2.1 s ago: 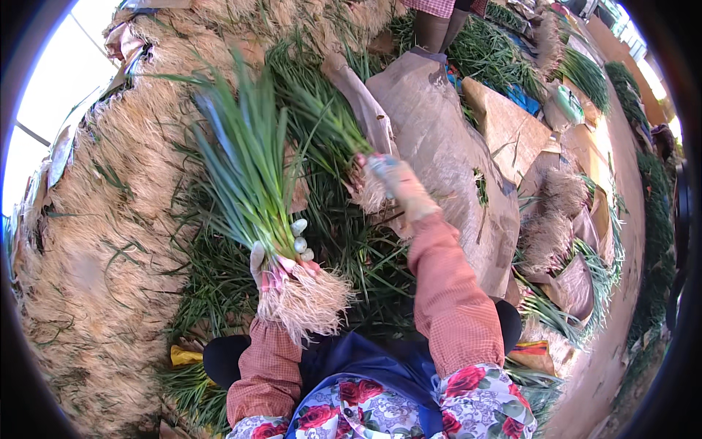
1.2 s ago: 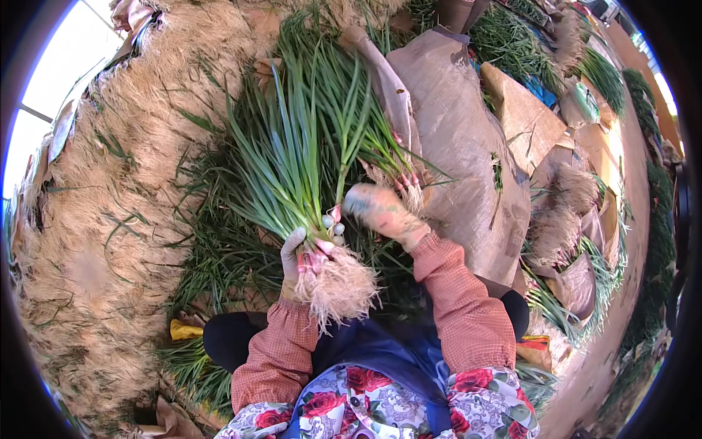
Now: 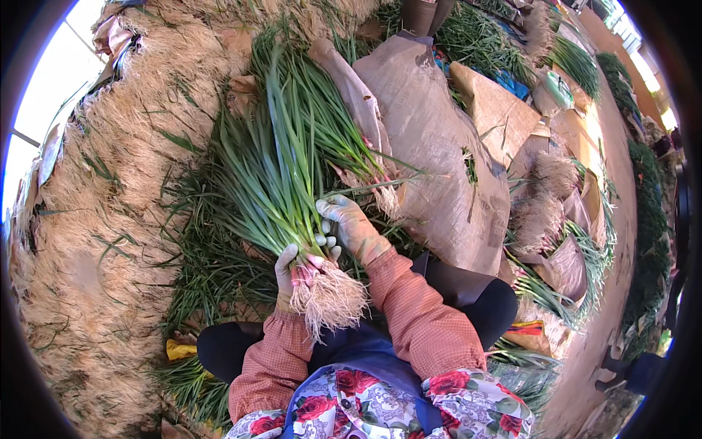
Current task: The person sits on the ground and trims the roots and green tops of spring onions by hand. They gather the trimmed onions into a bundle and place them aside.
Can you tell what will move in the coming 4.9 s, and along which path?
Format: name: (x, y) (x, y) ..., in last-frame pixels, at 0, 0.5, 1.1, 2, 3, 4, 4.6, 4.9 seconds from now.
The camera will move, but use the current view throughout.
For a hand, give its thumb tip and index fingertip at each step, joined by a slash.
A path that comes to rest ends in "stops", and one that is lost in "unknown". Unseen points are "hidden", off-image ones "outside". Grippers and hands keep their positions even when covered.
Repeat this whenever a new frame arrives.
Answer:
large bundle of spring onions: (288, 214) (294, 210) (292, 215) (289, 224) (289, 235) (282, 216) (280, 225) (280, 228)
left hand: (291, 244)/(321, 233) (296, 239)/(320, 217) (292, 235)/(328, 222) (285, 244)/(321, 232) (274, 257)/(301, 240) (282, 242)/(316, 226) (276, 252)/(306, 229) (284, 251)/(311, 233)
right hand: (321, 204)/(315, 202) (382, 175)/(385, 169) (336, 208)/(346, 202) (335, 213)/(327, 214) (312, 229)/(307, 229) (329, 243)/(329, 242) (316, 214)/(307, 206) (326, 225)/(320, 223)

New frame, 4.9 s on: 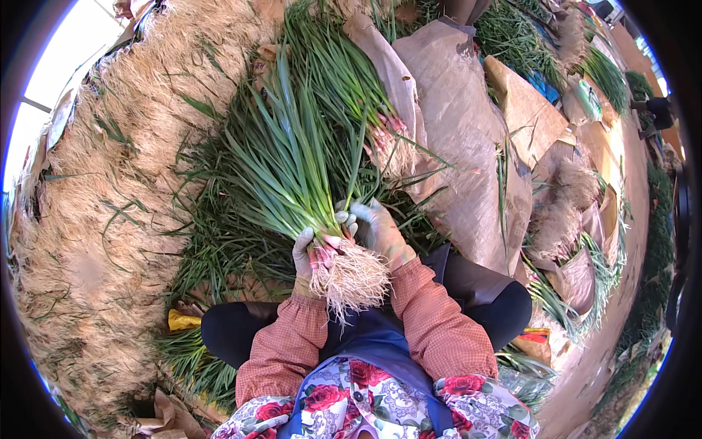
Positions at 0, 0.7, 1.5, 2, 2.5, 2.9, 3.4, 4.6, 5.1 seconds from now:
large bundle of spring onions: (305, 203) (288, 190) (308, 193) (306, 196) (294, 199) (288, 199) (297, 199) (300, 203) (302, 203)
left hand: (307, 228)/(337, 211) (286, 218)/(315, 192) (296, 219)/(331, 206) (299, 222)/(328, 209) (283, 224)/(323, 213) (288, 226)/(320, 212) (303, 227)/(325, 230) (292, 228)/(326, 220) (290, 230)/(327, 222)
right hand: (353, 205)/(347, 201) (360, 188)/(360, 179) (355, 215)/(347, 218) (337, 194)/(354, 190) (327, 190)/(324, 198) (344, 207)/(337, 218) (325, 207)/(329, 205) (374, 186)/(363, 189) (385, 200)/(371, 196)

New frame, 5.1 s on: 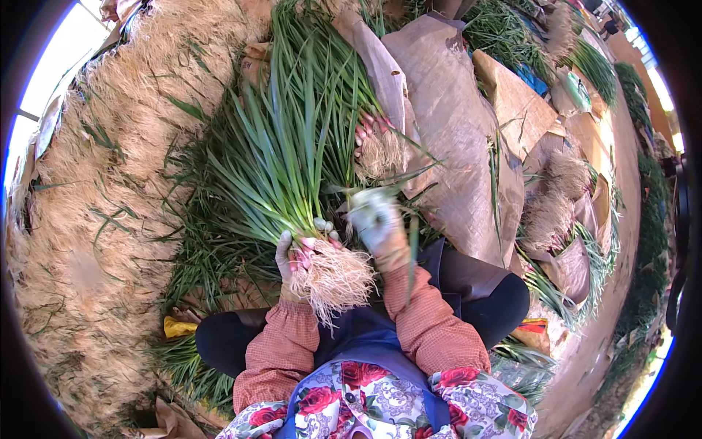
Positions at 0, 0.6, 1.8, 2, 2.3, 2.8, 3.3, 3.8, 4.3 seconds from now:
large bundle of spring onions: (294, 203) (293, 204) (290, 203) (273, 195) (273, 210) (284, 206) (298, 204) (290, 204) (296, 200)
left hand: (284, 232)/(320, 222) (285, 232)/(318, 215) (287, 231)/(319, 208) (261, 233)/(305, 203) (263, 237)/(301, 211) (280, 233)/(317, 216) (291, 228)/(314, 220) (284, 231)/(317, 211) (297, 231)/(331, 216)
right hand: (378, 197)/(364, 194) (338, 214)/(339, 216) (361, 178)/(360, 162) (343, 169)/(353, 149) (363, 177)/(350, 170) (338, 206)/(335, 210) (342, 245)/(342, 239) (371, 201)/(362, 193) (354, 179)/(353, 186)

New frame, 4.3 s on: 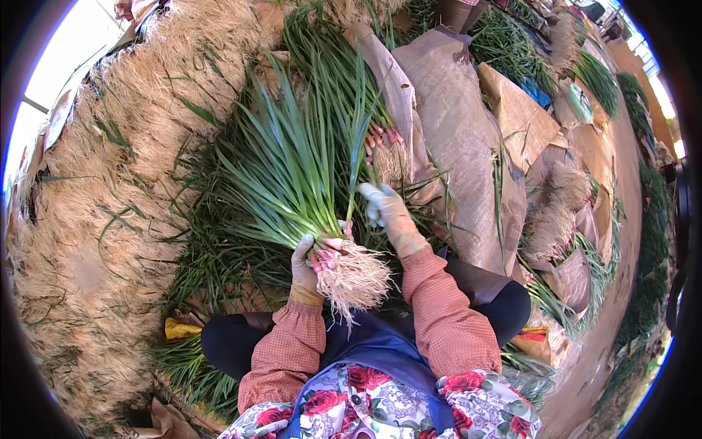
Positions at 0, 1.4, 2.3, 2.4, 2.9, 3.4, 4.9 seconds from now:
large bundle of spring onions: (307, 206) (307, 209) (228, 274) (226, 281) (199, 315) (120, 346) (251, 380)
left hand: (307, 236)/(340, 223) (301, 239)/(330, 224) (230, 352)/(270, 313) (228, 359)/(270, 319) (176, 344)/(185, 307) (102, 352)/(96, 334) (239, 370)/(249, 357)
right hand: (364, 188)/(362, 195) (374, 243)/(380, 233) (301, 220)/(297, 178) (280, 248)/(278, 189) (319, 289)/(294, 258) (364, 278)/(357, 270) (427, 188)/(432, 183)

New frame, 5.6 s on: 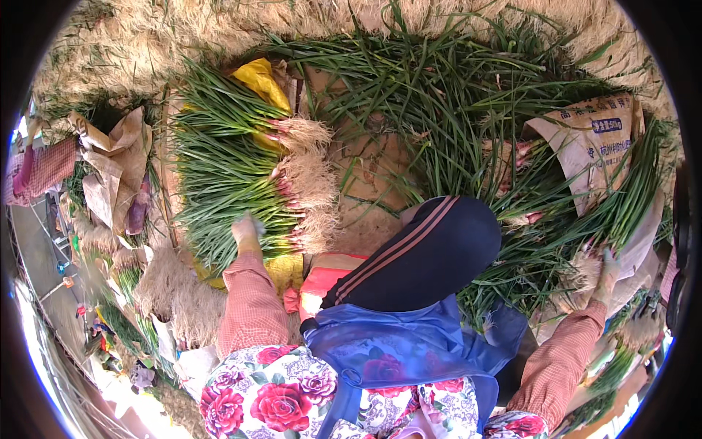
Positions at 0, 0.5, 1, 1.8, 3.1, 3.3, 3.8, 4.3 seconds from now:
small bundle of spring onions: hidden hidden hidden hidden (592, 234) (568, 258) (556, 232) (580, 234)
left hand: (253, 208)/(250, 214) (290, 208)/(278, 183) (274, 172)/(233, 178) (274, 170)/(234, 177) (570, 260)/(573, 246) (544, 285)/(548, 280) (535, 268)/(539, 263) (569, 255)/(568, 260)
right hand: (607, 247)/(610, 243) (613, 217)/(620, 202) (347, 156)/(346, 159) (339, 168)/(341, 172) (550, 273)/(554, 264) (566, 272)/(554, 256) (594, 263)/(585, 251) (604, 275)/(600, 260)

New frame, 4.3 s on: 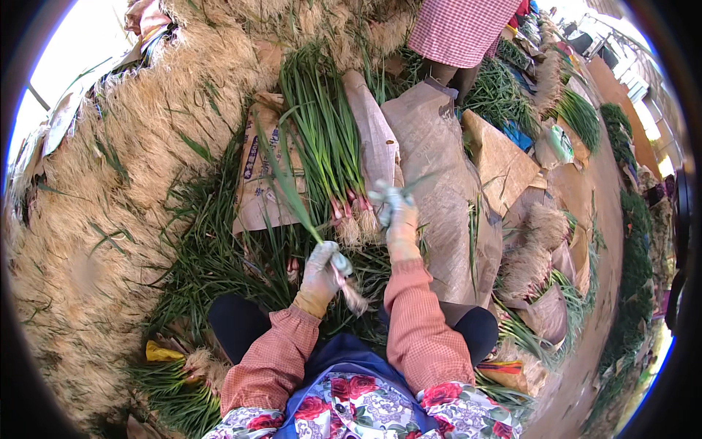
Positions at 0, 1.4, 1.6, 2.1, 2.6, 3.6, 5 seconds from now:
small bundle of spring onions: (310, 228) (334, 223) (335, 224) (332, 225) (330, 219) (321, 229) (290, 214)
left hand: (327, 245)/(334, 245) (351, 257)/(343, 241) (351, 252)/(342, 236) (348, 254)/(346, 241) (353, 259)/(347, 241) (345, 260)/(345, 247) (327, 244)/(332, 229)
right hand: (388, 187)/(381, 185) (346, 225)/(353, 221) (364, 223)/(364, 219) (351, 224)/(346, 221) (372, 215)/(369, 219) (346, 229)/(353, 220) (338, 234)/(351, 230)

